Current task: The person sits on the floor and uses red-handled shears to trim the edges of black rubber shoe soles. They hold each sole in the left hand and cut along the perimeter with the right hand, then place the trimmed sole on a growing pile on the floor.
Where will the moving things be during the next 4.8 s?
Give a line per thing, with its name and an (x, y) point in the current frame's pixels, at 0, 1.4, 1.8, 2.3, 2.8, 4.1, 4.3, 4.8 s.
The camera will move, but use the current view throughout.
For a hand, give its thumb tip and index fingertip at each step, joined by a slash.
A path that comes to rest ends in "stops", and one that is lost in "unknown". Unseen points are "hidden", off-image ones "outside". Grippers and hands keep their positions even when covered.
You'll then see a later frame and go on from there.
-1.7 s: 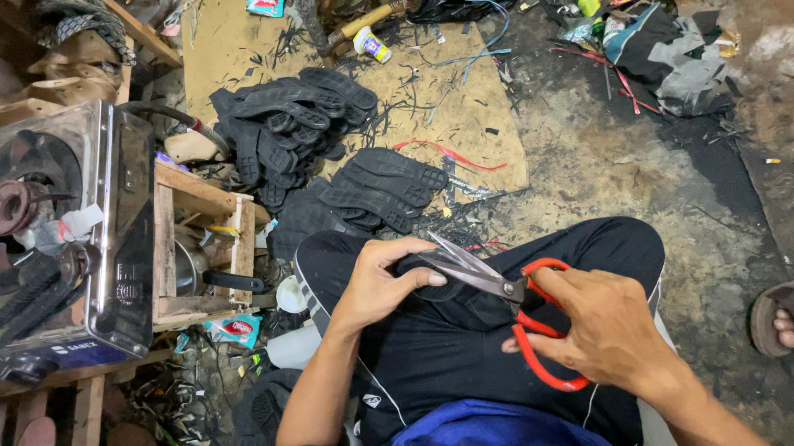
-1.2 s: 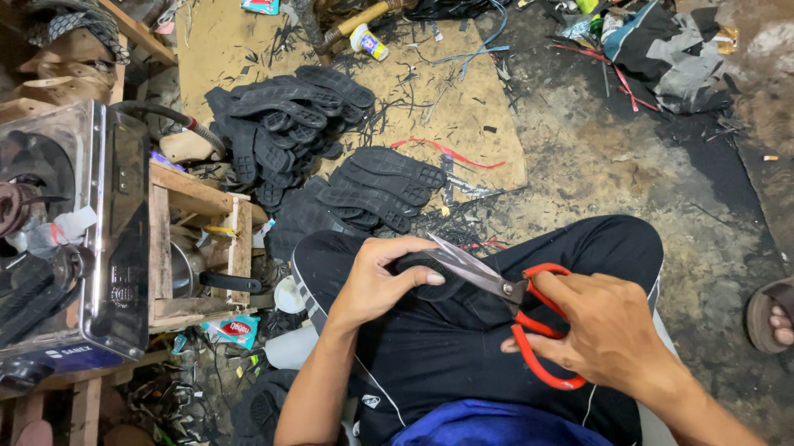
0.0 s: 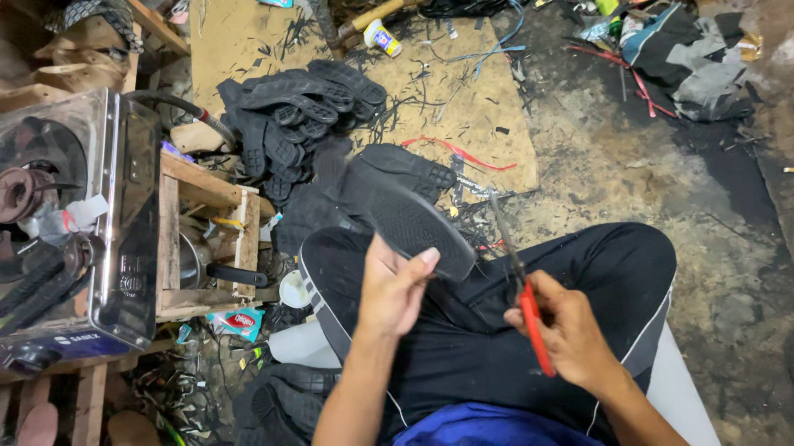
red-handled shears: (520, 282) (503, 289) (485, 304) (480, 302) (493, 303) (495, 302) (490, 298) (485, 300)
black rubber shoe sole: (395, 213) (388, 231) (383, 239) (380, 238) (386, 244) (402, 265) (404, 271) (400, 282)
left hand: (426, 252)/(410, 210) (408, 256)/(381, 209) (402, 255)/(369, 204) (405, 256)/(366, 205) (393, 255)/(371, 212) (406, 266)/(400, 244) (408, 276)/(403, 259) (385, 272)/(389, 253)
right hand: (506, 313)/(524, 308) (492, 326)/(517, 318) (477, 345)/(503, 292) (467, 349)/(498, 298) (483, 340)/(501, 310) (487, 335)/(502, 305) (483, 332)/(494, 302) (477, 331)/(491, 294)

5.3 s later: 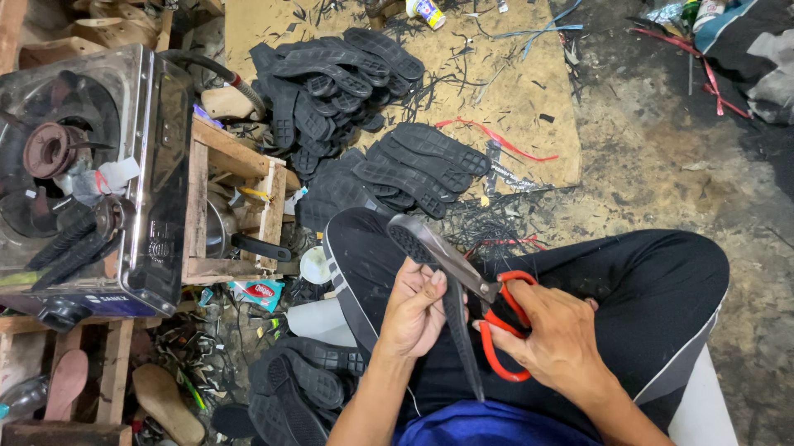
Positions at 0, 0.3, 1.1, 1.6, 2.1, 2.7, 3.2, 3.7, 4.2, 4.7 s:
red-handled shears: (489, 292) (494, 281) (588, 254) (586, 255) (577, 243) (584, 239) (599, 242) (560, 289) (536, 314) (526, 312)
black rubber shoe sole: (447, 295) (433, 291) hidden hidden hidden hidden hidden hidden (293, 399) (293, 399)
black rubber shoe sole: (444, 145) (444, 145) (444, 145) (444, 145) (450, 151) (470, 119) (493, 302) (447, 238) (437, 242) (454, 265)
left hand: (440, 279)/(442, 252) (426, 284)/(422, 248) (421, 164)/(417, 141) (457, 142)/(466, 130) (472, 138)/(484, 114) (487, 86)/(490, 69) (505, 262)/(498, 249) (451, 231)/(438, 183) (442, 229)/(426, 188) (459, 256)/(447, 214)
right hand: (485, 329)/(512, 295) (490, 313)/(514, 283) (575, 270)/(588, 262) (571, 270)/(588, 266) (563, 255)/(579, 250) (569, 249)/(585, 243) (585, 247)/(584, 244) (545, 319)/(557, 326) (525, 346)/(541, 303) (513, 342)/(532, 310)

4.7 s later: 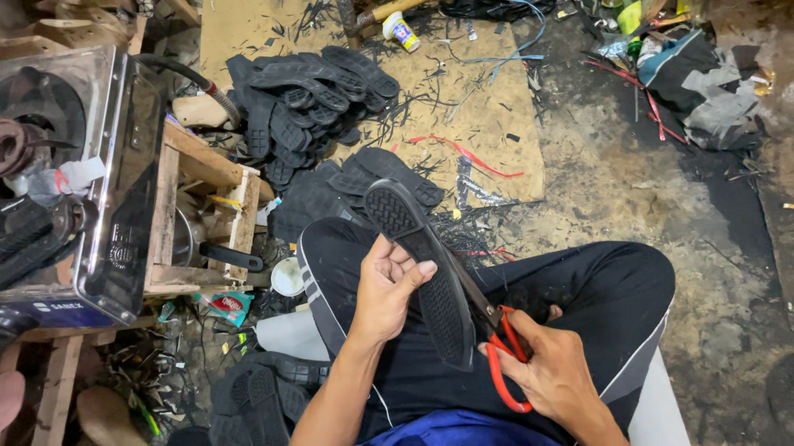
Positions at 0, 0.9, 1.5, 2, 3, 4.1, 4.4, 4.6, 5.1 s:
red-handled shears: (496, 321) (498, 333) (495, 337) (497, 304) (526, 304) (540, 323) (585, 290) (561, 303) (508, 301)
black rubber shoe sole: (428, 270) (439, 279) (433, 301) (452, 309) (468, 286) (433, 252) (434, 209) (440, 137) (392, 214)
left hand: (432, 266)/(421, 225) (417, 250)/(420, 231) (407, 256)/(409, 223) (432, 275)/(434, 249) (436, 266)/(453, 235) (429, 267)/(459, 249) (415, 186)/(404, 171) (400, 219)/(374, 177) (426, 249)/(391, 204)
right hand: (484, 350)/(502, 319) (502, 358)/(495, 364) (491, 366)/(490, 345) (491, 338)/(520, 314) (519, 343)/(552, 311) (548, 372)/(570, 324) (579, 319)/(592, 320) (546, 326)/(547, 327) (489, 340)/(519, 299)

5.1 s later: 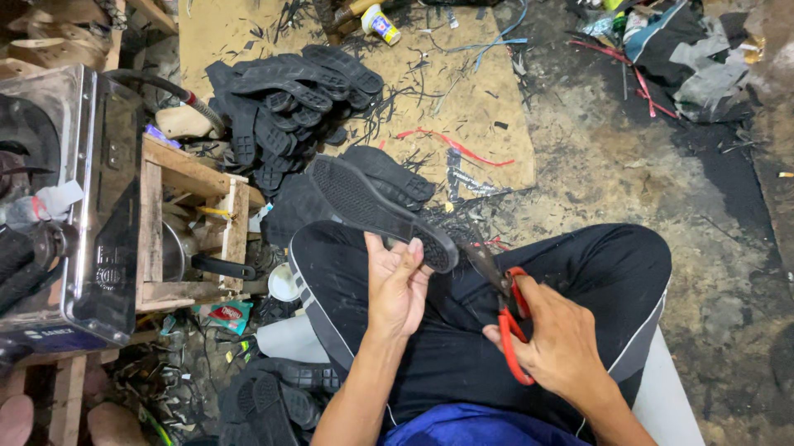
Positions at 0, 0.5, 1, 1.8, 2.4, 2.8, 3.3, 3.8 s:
red-handled shears: (505, 291) (488, 295) (509, 308) (488, 317) (477, 307) (490, 317) (500, 315) (509, 315)
black rubber shoe sole: (380, 213) (385, 221) (377, 216) (385, 221) (397, 230) (395, 224) (380, 228) (430, 280)
left hand: (418, 246)/(380, 202) (422, 260)/(372, 205) (399, 256)/(357, 194) (410, 266)/(375, 201) (401, 251)/(401, 223) (402, 255)/(389, 210) (408, 261)/(381, 215) (405, 251)/(391, 217)
right hand: (488, 331)/(516, 288) (472, 342)/(503, 289) (503, 360)/(508, 328) (479, 368)/(497, 316) (467, 352)/(497, 311) (478, 360)/(496, 337) (500, 350)/(509, 319) (488, 345)/(499, 326)

